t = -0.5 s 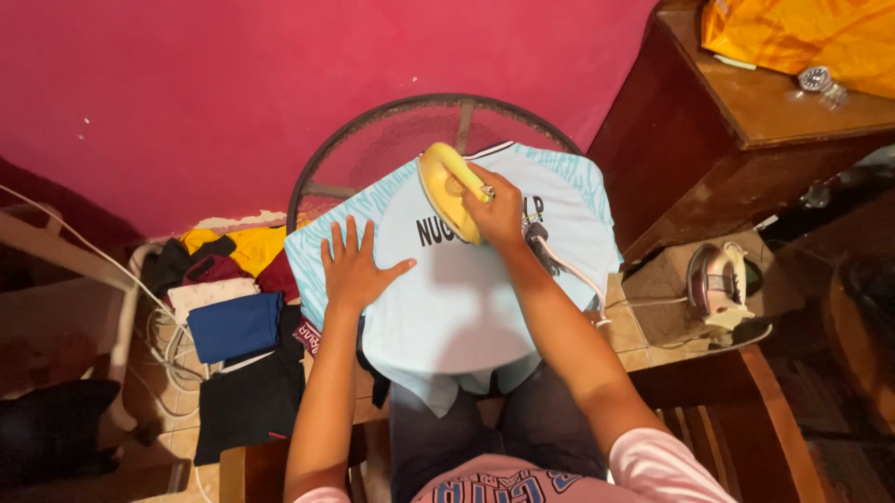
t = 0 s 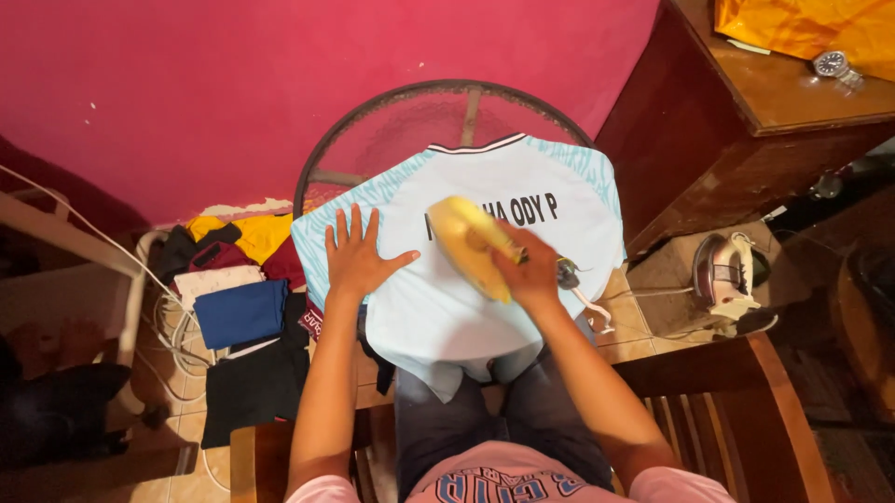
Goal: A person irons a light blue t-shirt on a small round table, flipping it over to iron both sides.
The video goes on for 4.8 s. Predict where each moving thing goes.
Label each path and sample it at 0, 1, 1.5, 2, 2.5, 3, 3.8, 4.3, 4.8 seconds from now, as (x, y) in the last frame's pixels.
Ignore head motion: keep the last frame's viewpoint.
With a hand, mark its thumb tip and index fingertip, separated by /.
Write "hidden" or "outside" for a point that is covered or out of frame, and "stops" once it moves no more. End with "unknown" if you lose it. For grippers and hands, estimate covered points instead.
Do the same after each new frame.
yellow clothes iron: (475, 247) (487, 251) (552, 218) (619, 168) (825, 18) (845, 40) (840, 51) stops
light blue t-shirt: (459, 263) (459, 263) (459, 263) (459, 263) (459, 263) (459, 263) (465, 241) (468, 216) (465, 206)
left hand: (423, 253)/(375, 213) (421, 260)/(368, 216) (418, 260)/(369, 216) (447, 310)/(423, 275) (440, 294)/(423, 274) (438, 300)/(420, 281) (393, 234)/(367, 216) (392, 206)/(374, 184) (341, 193)/(309, 183)
right hand: (494, 252)/(500, 225) (501, 256)/(508, 234) (556, 213)/(577, 198) (618, 156)/(620, 165) (805, 56)/(839, 28) (825, 65)/(879, 62) (507, 245)/(499, 207) (533, 229)/(551, 197) (504, 179)/(513, 156)

